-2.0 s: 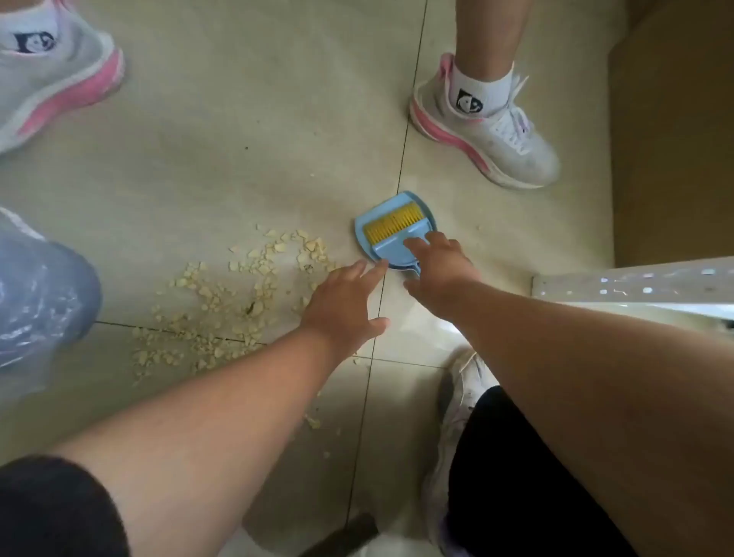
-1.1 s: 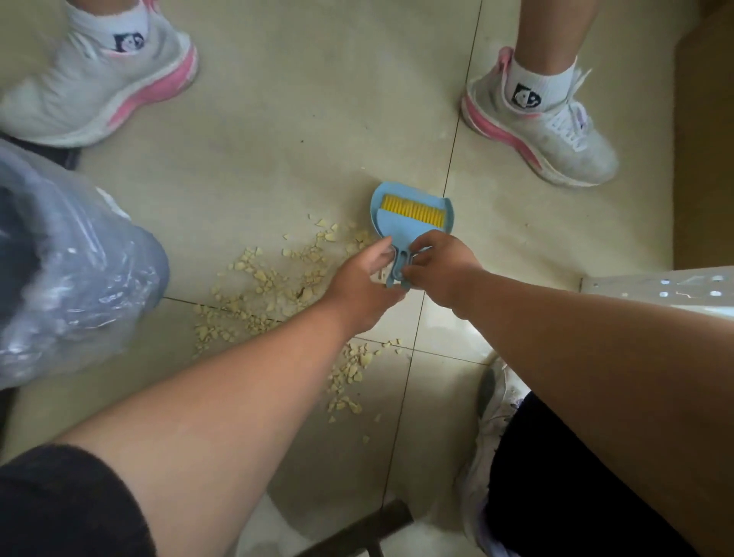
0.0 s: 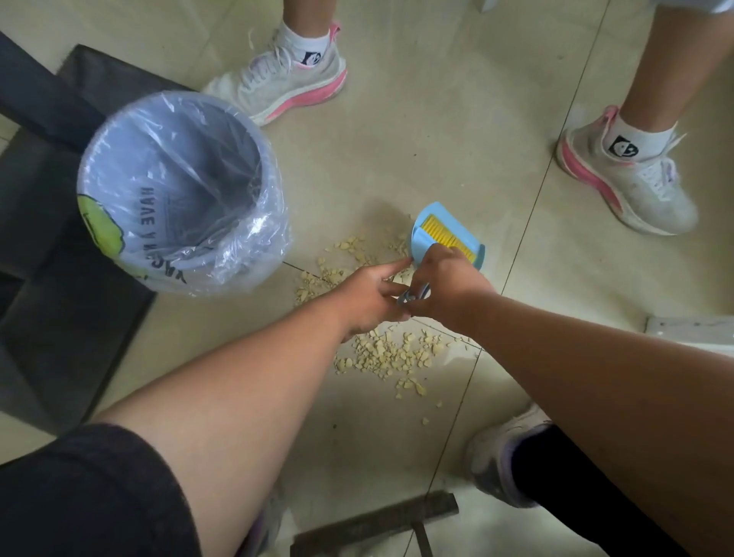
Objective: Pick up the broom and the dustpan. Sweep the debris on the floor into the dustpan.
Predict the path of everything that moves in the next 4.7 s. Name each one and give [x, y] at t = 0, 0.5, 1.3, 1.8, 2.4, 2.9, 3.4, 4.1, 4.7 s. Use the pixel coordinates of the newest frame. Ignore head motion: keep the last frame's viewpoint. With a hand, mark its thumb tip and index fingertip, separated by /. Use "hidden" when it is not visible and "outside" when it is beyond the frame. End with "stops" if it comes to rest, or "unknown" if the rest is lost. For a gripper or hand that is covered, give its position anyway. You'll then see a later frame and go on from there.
small blue dustpan: [444, 235] [437, 249] [434, 249] [430, 274] [376, 266] [320, 307] [320, 302] [314, 303] [270, 314]
blue hand broom with yellow bristles: [443, 245] [436, 254] [436, 253] [447, 264] [434, 230] [482, 202] [444, 211] [377, 254] [369, 223]
pile of pale yellow debris: [384, 339] [384, 339] [384, 339] [384, 339] [384, 339] [384, 339] [384, 339] [371, 311] [366, 313]
left hand: [404, 323]/[405, 265] [408, 324]/[406, 286] [410, 319]/[410, 286] [382, 290]/[382, 285] [344, 322]/[344, 298] [262, 353]/[289, 321] [281, 316]/[289, 317] [276, 316]/[281, 315] [235, 322]/[235, 333]
right hand: [406, 304]/[413, 296] [412, 303]/[419, 281] [421, 303]/[435, 287] [462, 249]/[452, 234] [453, 222]/[454, 219] [504, 197]/[496, 198] [457, 209]/[451, 218] [386, 248]/[393, 266] [385, 228]/[375, 233]

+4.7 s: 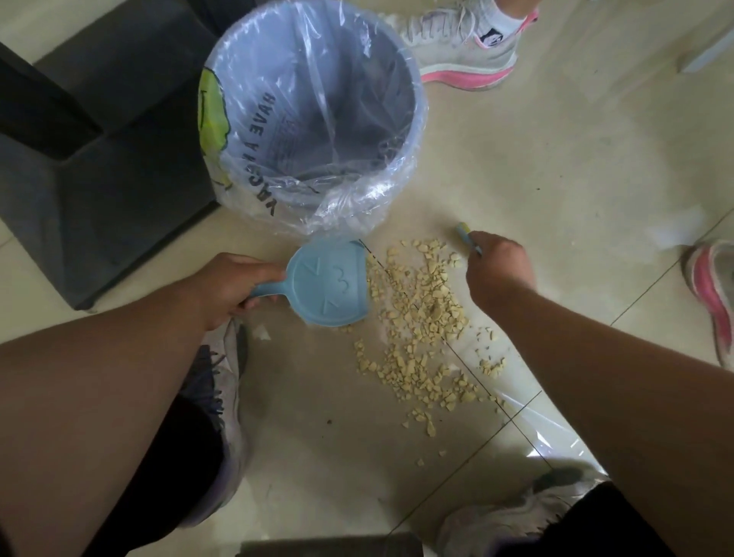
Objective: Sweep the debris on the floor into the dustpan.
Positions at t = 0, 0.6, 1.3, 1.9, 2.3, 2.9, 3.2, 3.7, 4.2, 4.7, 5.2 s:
small blue dustpan: [326, 283] [314, 282] [291, 284] [272, 281] [269, 277] [284, 282] [275, 275] [297, 298] [305, 298] [313, 329] [315, 361]
blue hand broom with yellow bristles: [467, 238] [411, 275] [381, 261] [370, 276] [338, 261] [349, 302] [330, 314] [377, 318] [384, 332] [388, 349] [394, 385]
pile of pale yellow debris: [419, 327] [407, 336] [403, 348] [399, 356] [395, 359] [395, 375] [421, 361] stops
left hand: [288, 273]/[283, 285] [275, 272]/[272, 281] [252, 264]/[243, 276] [228, 268]/[223, 275] [229, 266]/[223, 272] [246, 272]/[241, 276] [240, 264]/[233, 269] [260, 283]/[253, 286] [267, 292]/[262, 289] [277, 315]/[268, 316] [285, 346]/[256, 348]
right hand: [483, 252]/[469, 251] [436, 294]/[420, 293] [414, 281]/[383, 271] [408, 298]/[380, 285] [374, 278]/[341, 267] [386, 323]/[357, 312] [345, 305]/[341, 301] [399, 309]/[400, 309] [408, 318]/[405, 321] [408, 335]/[408, 339] [412, 364]/[413, 365]

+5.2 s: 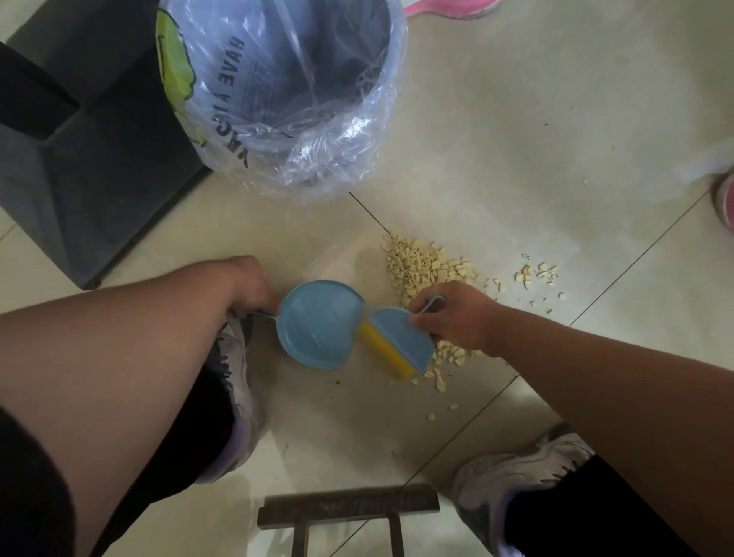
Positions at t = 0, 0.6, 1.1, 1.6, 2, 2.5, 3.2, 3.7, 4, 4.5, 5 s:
small blue dustpan: [318, 324] [318, 321] [310, 364] [339, 327] [343, 355] [363, 353] [367, 351] [370, 346] [369, 341] [366, 340] [356, 325]
blue hand broom with yellow bristles: [397, 341] [418, 310] [388, 407] [429, 332] [436, 398] [445, 367] [508, 367] [489, 343] [474, 326] [559, 327] [623, 313]
pile of pale yellow debris: [427, 279] [443, 299] [431, 288] stops
left hand: [286, 310]/[258, 314] [274, 312]/[263, 312] [276, 344]/[258, 332] [301, 319]/[284, 320] [291, 363]/[282, 354] [312, 371]/[303, 365] [317, 363]/[307, 355] [319, 358]/[306, 352] [315, 351]/[302, 349] [315, 340]/[300, 340] [299, 333]/[291, 334]
right hand: [414, 319]/[416, 320] [438, 294]/[437, 295] [401, 387]/[402, 387] [446, 314]/[444, 315] [444, 376]/[442, 374] [453, 346]/[449, 344] [509, 350]/[504, 344] [490, 321]/[481, 316] [482, 309]/[477, 303] [590, 323]/[593, 322] [664, 315]/[649, 309]

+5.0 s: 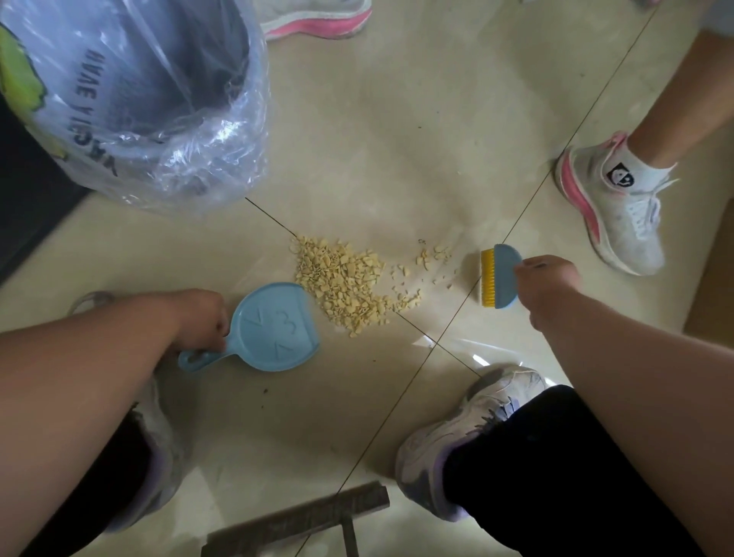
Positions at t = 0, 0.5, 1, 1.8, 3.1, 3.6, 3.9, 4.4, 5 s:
small blue dustpan: [273, 328] [268, 318] [266, 314] [266, 309] [276, 265] [259, 281] [254, 280] [247, 274] [253, 287]
blue hand broom with yellow bristles: [499, 276] [446, 270] [403, 284] [397, 282] [441, 176] [371, 234] [361, 220] [304, 208] [314, 238]
left hand: [212, 346]/[202, 348] [209, 342]/[200, 349] [207, 339]/[198, 350] [206, 330]/[196, 340] [238, 290]/[221, 304] [215, 300]/[203, 313] [206, 296]/[192, 310] [204, 287]/[191, 303] [202, 295]/[189, 308]
right hand: [526, 271]/[516, 268] [467, 265]/[456, 260] [425, 276]/[414, 276] [416, 274]/[408, 279] [449, 152]/[452, 171] [385, 224]/[382, 237] [375, 204]/[372, 216] [323, 203]/[321, 210] [338, 238]/[331, 244]

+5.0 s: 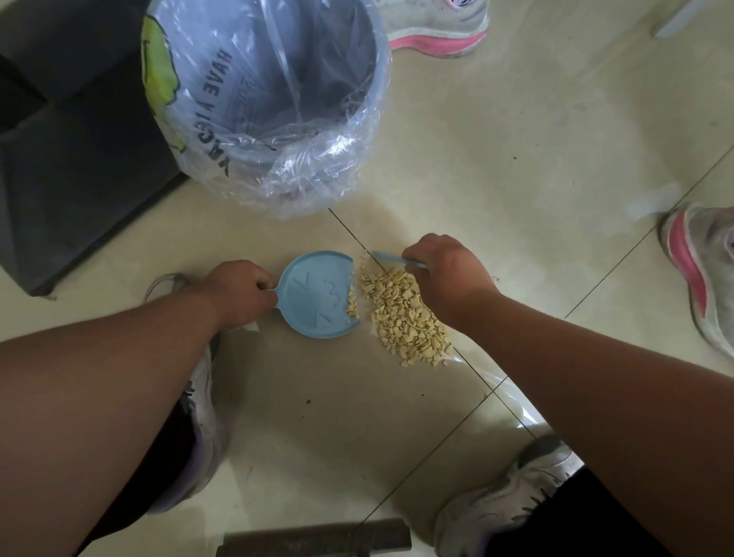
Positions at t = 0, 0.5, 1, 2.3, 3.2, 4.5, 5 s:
small blue dustpan: [318, 295] [308, 289] [312, 298] [316, 300] [343, 308] [336, 319] [340, 320]
blue hand broom with yellow bristles: [390, 260] [363, 258] [415, 252] [353, 287] [394, 298] [402, 307] [360, 305]
pile of pale yellow debris: [405, 317] [403, 320] [405, 318] [359, 322] [386, 328] [374, 332] [349, 325]
left hand: [269, 294]/[254, 305] [261, 289]/[246, 301] [264, 296]/[247, 304] [275, 300]/[260, 305] [293, 303]/[282, 310] [282, 307]/[275, 315] [288, 310]/[284, 322]
right hand: [416, 264]/[407, 269] [395, 271]/[384, 277] [444, 262]/[435, 265] [364, 293]/[355, 297] [411, 304]/[406, 310] [412, 317]/[411, 323] [374, 310]/[373, 306]

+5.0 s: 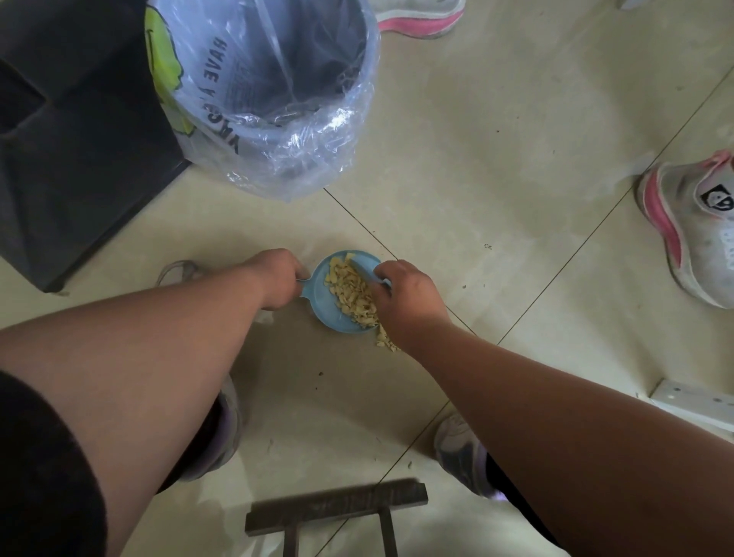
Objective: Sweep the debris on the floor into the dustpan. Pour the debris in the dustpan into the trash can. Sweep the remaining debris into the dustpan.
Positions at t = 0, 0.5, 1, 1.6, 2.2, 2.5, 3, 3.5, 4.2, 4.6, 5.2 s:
small blue dustpan: [346, 292] [359, 277] [382, 257] [363, 184] outside outside outside outside outside outside [395, 231]
blue hand broom with yellow bristles: [365, 274] [408, 262] [455, 244] [505, 154] outside outside outside outside outside outside [440, 220]
pile of pale yellow debris: [356, 295] [374, 280] [392, 257] [384, 189] outside outside [234, 6] [247, 37] [263, 76] stops
left hand: [296, 287]/[294, 297] [314, 276]/[311, 287] [316, 252]/[319, 267] [230, 179]/[243, 204] outside outside outside outside outside outside [305, 267]/[325, 248]
right hand: [379, 278]/[377, 275] [434, 249]/[425, 252] [492, 223]/[479, 228] [601, 77]/[565, 115] outside outside outside outside outside outside [482, 210]/[473, 207]

